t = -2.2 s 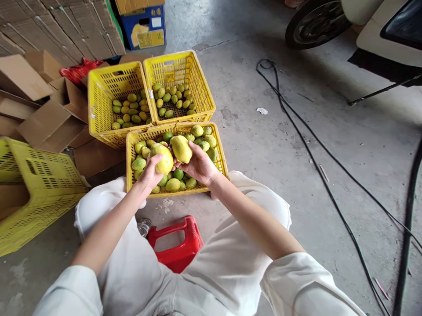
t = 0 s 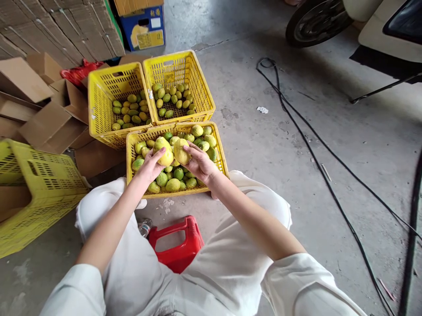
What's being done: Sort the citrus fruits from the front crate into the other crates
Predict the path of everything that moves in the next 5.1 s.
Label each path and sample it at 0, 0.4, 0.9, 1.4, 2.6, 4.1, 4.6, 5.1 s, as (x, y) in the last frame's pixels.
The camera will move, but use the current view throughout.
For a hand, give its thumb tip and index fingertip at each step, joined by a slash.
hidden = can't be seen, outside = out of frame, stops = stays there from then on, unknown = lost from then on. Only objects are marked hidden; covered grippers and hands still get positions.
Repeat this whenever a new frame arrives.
large yellow lemon: (164, 153) (169, 151) (165, 155) (167, 154) (169, 154) (158, 150) (160, 145) (154, 154)
yellow-green lemon: (183, 151) (187, 152) (183, 152) (184, 152) (186, 150) (190, 147) (188, 146) (195, 148)
left hand: (166, 146)/(163, 140) (164, 144)/(164, 139) (165, 146)/(163, 145) (173, 151)/(166, 140) (162, 148)/(165, 144) (152, 139)/(158, 142) (154, 139)/(152, 136) (145, 132)/(151, 142)
right hand: (181, 146)/(185, 141) (184, 141)/(186, 141) (179, 150)/(183, 144) (186, 145)/(188, 143) (183, 142)/(184, 140) (191, 134)/(188, 138) (188, 135)/(188, 136) (194, 132)/(193, 138)

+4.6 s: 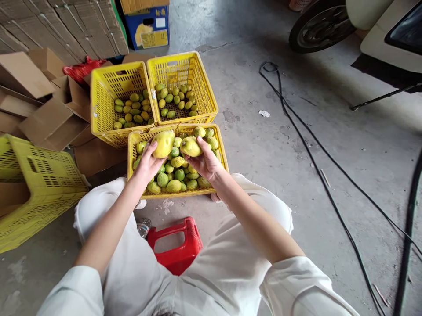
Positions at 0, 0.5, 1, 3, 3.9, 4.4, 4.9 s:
large yellow lemon: (163, 145) (157, 154) (155, 159) (152, 152) (156, 147) (151, 147) (157, 154)
yellow-green lemon: (191, 147) (198, 149) (196, 156) hidden (194, 148) (196, 144) (195, 148)
left hand: (157, 139)/(155, 136) (148, 132)/(154, 142) (148, 143)/(158, 147) (140, 134)/(153, 142) (147, 137)/(155, 140) (138, 131)/(149, 139) (149, 134)/(154, 141)

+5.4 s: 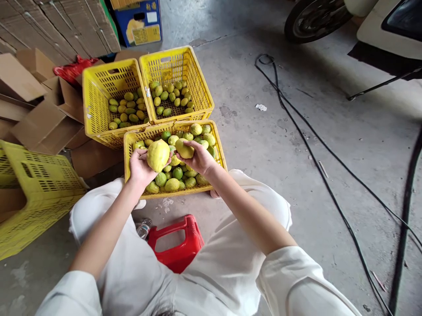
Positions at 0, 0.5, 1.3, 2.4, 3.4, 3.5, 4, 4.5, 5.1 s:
large yellow lemon: (158, 155) (150, 147) (152, 160) (151, 150) (156, 146) (159, 145) (155, 160) (150, 163) (151, 171)
yellow-green lemon: (185, 148) (189, 145) (189, 148) (191, 150) (188, 151) (187, 151) (186, 160) (185, 130) hidden
left hand: (147, 146)/(154, 140) (136, 133)/(146, 137) (141, 137)/(147, 144) (145, 142)/(147, 140) (155, 142)/(153, 144) (153, 139)/(151, 144) (153, 147)/(153, 150) (139, 152)/(139, 155) (139, 160)/(138, 162)
right hand: (180, 141)/(183, 138) (185, 128)/(189, 141) (187, 136)/(185, 138) (188, 137)/(191, 138) (184, 138)/(185, 140) (184, 141)/(186, 138) (182, 148)/(180, 149) (190, 122)/(183, 125) (181, 187)/(181, 192)

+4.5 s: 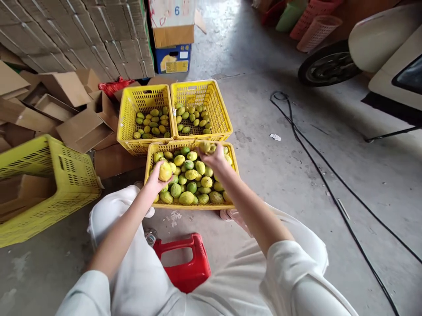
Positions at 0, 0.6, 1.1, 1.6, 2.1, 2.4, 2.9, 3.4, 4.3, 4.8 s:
large yellow lemon: (165, 172) (164, 180) (148, 117) (157, 119) stops
yellow lemon with green patch: (156, 173) (156, 173) (156, 173) (156, 173) (156, 173) (154, 179) (160, 193) (135, 188) (155, 174) (182, 160)
oval yellow lemon: hidden hidden hidden hidden hidden hidden hidden (164, 186) (191, 168) (212, 160)
left hand: (163, 161)/(163, 163) (161, 168)/(160, 170) (133, 114)/(140, 116) (162, 178)/(164, 171) (161, 179)/(159, 172) (159, 184)/(153, 176) (167, 199)/(163, 188) (133, 178)/(131, 181) (152, 171)/(152, 167) (179, 158)/(174, 156)
right hand: (213, 141)/(205, 143) (194, 201)/(193, 206) (192, 202)/(193, 204) (190, 201)/(192, 198) (185, 201)/(188, 191) (185, 199)/(189, 190) (187, 199)/(190, 188) (153, 196)/(151, 198) (195, 156)/(181, 164) (218, 149)/(209, 150)

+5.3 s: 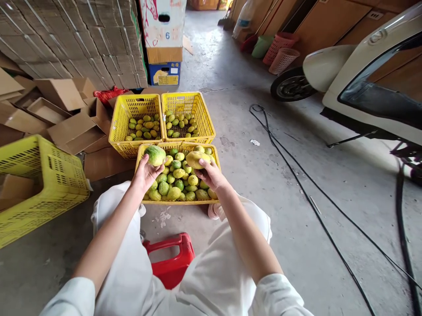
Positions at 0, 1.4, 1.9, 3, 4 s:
yellow lemon with green patch: (155, 155) (169, 162) (170, 160) (161, 158) (159, 163)
oval yellow lemon: (197, 160) (201, 166) (198, 164) (185, 158) (176, 163)
left hand: (151, 149)/(153, 149) (172, 162)/(169, 149) (169, 155)/(166, 150) (155, 147)/(161, 150) (161, 158)/(160, 155)
right hand: (194, 158)/(196, 156) (197, 162)/(197, 159) (196, 157)/(192, 155) (190, 151)/(181, 149) (182, 161)/(178, 152)

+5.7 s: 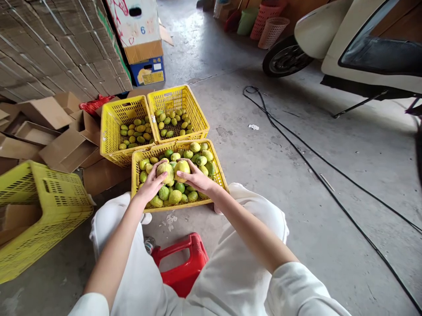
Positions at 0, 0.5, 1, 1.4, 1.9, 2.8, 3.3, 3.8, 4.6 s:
left hand: (169, 172)/(166, 161) (173, 180)/(165, 162) (167, 171)/(163, 155) (166, 169)/(159, 162) (165, 169)/(166, 162) (163, 169)/(165, 160) (167, 170)/(162, 163) (161, 168)/(162, 158) (153, 159)/(159, 163)
right hand: (175, 174)/(177, 159) (180, 172)/(179, 154) (184, 163)/(179, 154) (179, 170)/(177, 150) (182, 164)/(177, 152) (175, 176)/(177, 159) (180, 168)/(179, 156) (179, 169)/(178, 154) (179, 157)/(181, 158)

